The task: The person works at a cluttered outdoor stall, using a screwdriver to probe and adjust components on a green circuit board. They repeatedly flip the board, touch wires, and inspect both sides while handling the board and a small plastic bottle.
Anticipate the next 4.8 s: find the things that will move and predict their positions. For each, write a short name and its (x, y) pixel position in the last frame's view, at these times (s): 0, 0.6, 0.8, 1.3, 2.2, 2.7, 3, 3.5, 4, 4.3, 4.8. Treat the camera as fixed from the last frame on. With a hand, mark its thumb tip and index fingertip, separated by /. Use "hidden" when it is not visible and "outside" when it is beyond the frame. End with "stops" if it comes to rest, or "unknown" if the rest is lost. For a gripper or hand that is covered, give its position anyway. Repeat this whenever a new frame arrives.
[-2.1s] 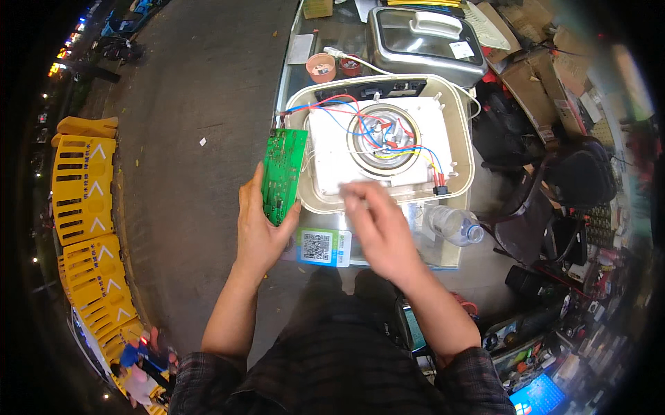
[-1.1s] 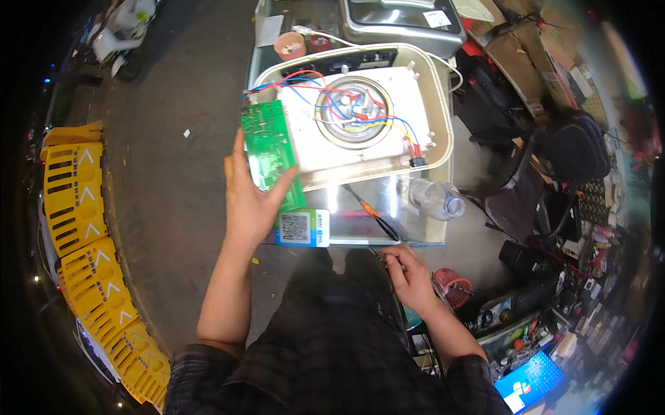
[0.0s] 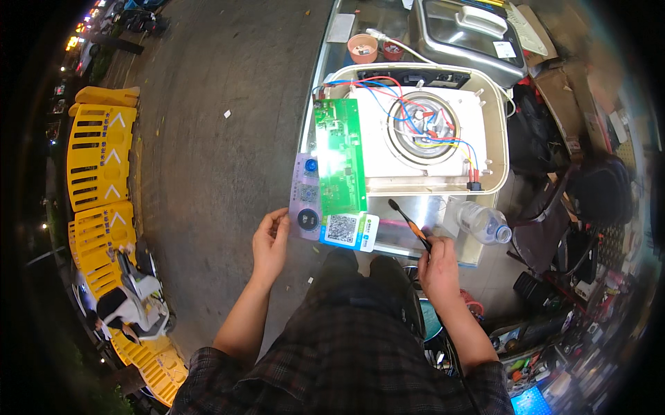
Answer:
green and yellow circuit board: (340, 156) (340, 156) (340, 156) (340, 156) (340, 156) (342, 153) (344, 152) (342, 148) (342, 149) (341, 148) (312, 148)
orange and black toothbrush: (414, 227) (343, 233) (343, 229) (334, 226) (335, 242) (354, 141) (353, 126) (342, 113) (340, 122) (341, 107) (375, 169)
blue bottle cap: (311, 165) (316, 165) (317, 167) (311, 192) (327, 201) stops
left hand: (287, 218)/(288, 209) (317, 182)/(303, 160) (323, 177)/(313, 159) (314, 202)/(311, 186) (327, 205)/(324, 183) (334, 161)/(335, 163) (336, 160)/(337, 161) (333, 158)/(334, 158) (332, 158)/(335, 158) (330, 157)/(335, 157) (303, 141)/(322, 138)
right hand: (424, 253)/(428, 238) (353, 254)/(355, 234) (350, 251)/(352, 227) (347, 251)/(343, 224) (361, 270)/(352, 233) (378, 168)/(366, 139) (380, 159)/(361, 125) (374, 152)/(352, 121) (372, 150)/(351, 119) (374, 138)/(354, 111) (387, 193)/(385, 170)

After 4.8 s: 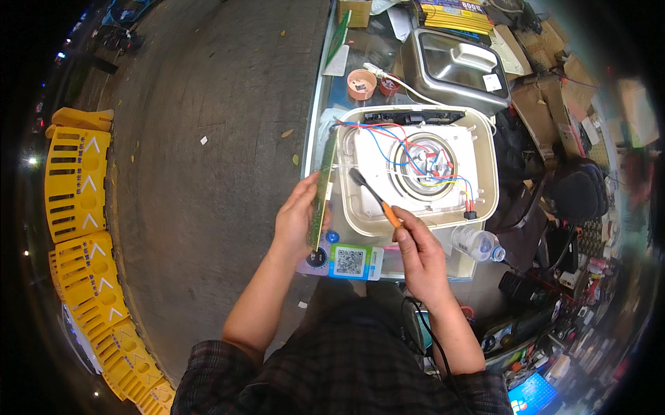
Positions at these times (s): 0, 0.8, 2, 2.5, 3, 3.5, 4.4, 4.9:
green and yellow circuit board: (323, 192) (307, 187) (310, 197) (312, 200) (306, 198) (313, 200) (330, 210) (328, 203)
orange and black toothbrush: (389, 212) (366, 198) (347, 181) (371, 202) (347, 180) (390, 223) (434, 230) (426, 212)
left hand: (309, 182)/(325, 177) (300, 182)/(318, 178) (292, 201)/(321, 197) (298, 204)/(324, 202) (295, 205)/(319, 193) (300, 207)/(324, 206) (294, 202)/(340, 191) (296, 201)/(341, 189)
right hand: (399, 231)/(394, 209) (360, 224)/(364, 196) (341, 210)/(340, 179) (360, 231)/(361, 197) (338, 222)/(341, 185) (377, 256)/(376, 220) (414, 261)/(416, 228) (401, 254)/(410, 211)

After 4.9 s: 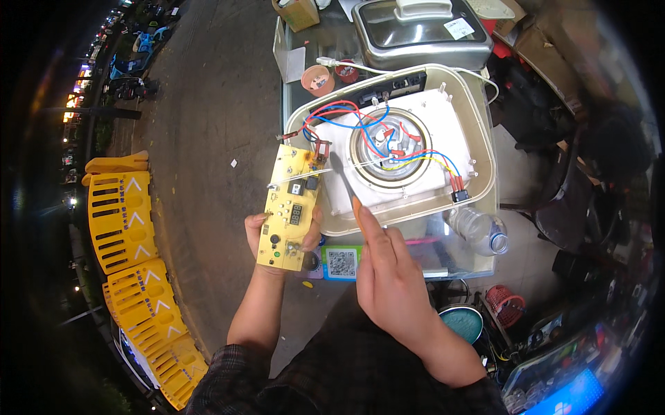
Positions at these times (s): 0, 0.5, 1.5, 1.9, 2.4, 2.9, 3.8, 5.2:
green and yellow circuit board: (290, 207) (302, 212) (301, 211) (277, 198) (296, 208) stops
orange and black toothbrush: (355, 203) (334, 186) (367, 184) (377, 289) (446, 299) (410, 257) stops
blue bottle cap: (321, 240) (321, 240) (321, 240) (321, 240) (321, 240) (321, 240) (363, 270) (413, 260)
clear plastic bottle: (479, 229) (479, 229) (479, 229) (479, 229) (479, 229) (479, 229) (427, 289) (458, 266)
left hand: (258, 210)/(309, 191) (276, 227)/(324, 203) (273, 219)/(326, 192) (251, 186)/(299, 176) (276, 209)/(290, 190) (263, 209)/(268, 192) (369, 278)/(362, 259) (414, 266)/(416, 247)
right hand: (364, 253)/(358, 204) (347, 241)/(343, 195) (376, 234)/(372, 188) (395, 306)/(383, 282) (444, 296)/(454, 293) (458, 273)/(489, 254) (439, 301)/(441, 259) (471, 280)/(469, 235)

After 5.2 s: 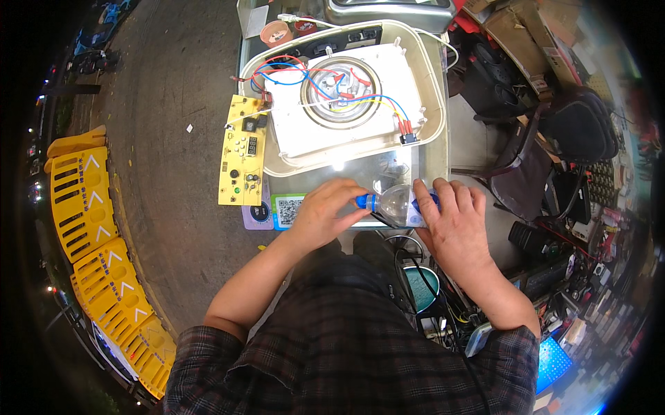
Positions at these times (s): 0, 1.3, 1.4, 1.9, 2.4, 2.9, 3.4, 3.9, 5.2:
green and yellow circuit board: (243, 150) (243, 150) (243, 150) (243, 150) (239, 151) (253, 152) (255, 149) (256, 150) (255, 145)
orange and black toothbrush: (360, 206) (360, 206) (360, 206) (356, 209) (338, 214) (326, 201) (336, 167) (294, 159) (287, 122)
blue bottle cap: (362, 201) (306, 200) (299, 191) (300, 182) stops
clear plastic bottle: (407, 206) (431, 180) (430, 178) stops
left hand: (365, 214)/(365, 193) (309, 208)/(300, 193) (304, 198)/(294, 185) (228, 174)/(250, 171) (230, 169)/(244, 144) (233, 169)/(263, 136) (230, 148)/(267, 134) (234, 151)/(269, 138) (234, 149)/(272, 138)
right hand: (423, 229)/(419, 181) (415, 195)/(450, 162) (418, 206)/(445, 183) (374, 227)/(377, 212) (352, 234)/(350, 210) (347, 232)/(332, 200) (357, 205)/(344, 173) (308, 195)/(297, 151) (307, 178)/(295, 129)

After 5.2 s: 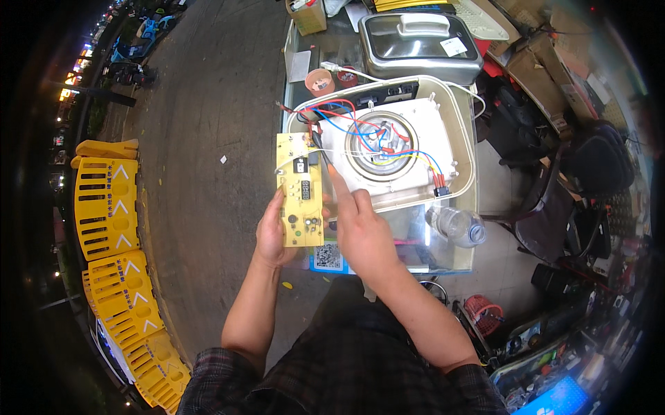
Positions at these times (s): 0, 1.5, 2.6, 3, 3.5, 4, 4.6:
orange and black toothbrush: (331, 170) (358, 245) (328, 168) (325, 169) (326, 162) (332, 178) (352, 272)
left hand: (278, 190)/(314, 183) (264, 179)/(302, 169) stops
right hand: (346, 224)/(338, 178) (369, 275)/(358, 246) (340, 213)/(333, 167) (329, 216)/(328, 171) (334, 218)/(336, 170) (336, 218)/(333, 170) (366, 292)/(356, 258)

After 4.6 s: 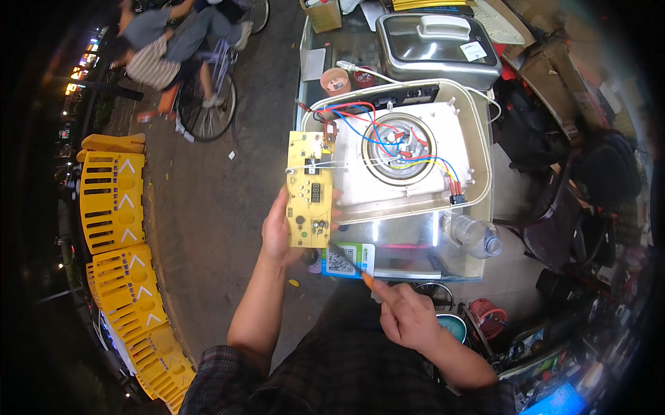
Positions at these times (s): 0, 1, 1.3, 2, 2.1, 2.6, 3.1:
green and yellow circuit board: (310, 189) (309, 186) (309, 186) (311, 188) (312, 189) (320, 197) (321, 197)
orange and black toothbrush: (368, 279) (371, 234) (346, 170) (343, 175) (344, 173) (351, 173) (353, 201)
left hand: (280, 185)/(317, 174) (281, 179)/(319, 169) (281, 181)/(317, 170) (283, 184)/(319, 172) (285, 185)/(321, 174) (292, 194)/(328, 181) (295, 198)/(327, 183)
right hand: (380, 299)/(373, 267) (381, 275)/(374, 236) (352, 218)/(353, 174) (345, 220)/(345, 172) (345, 217)/(345, 167) (353, 224)/(355, 177) (356, 230)/(356, 190)

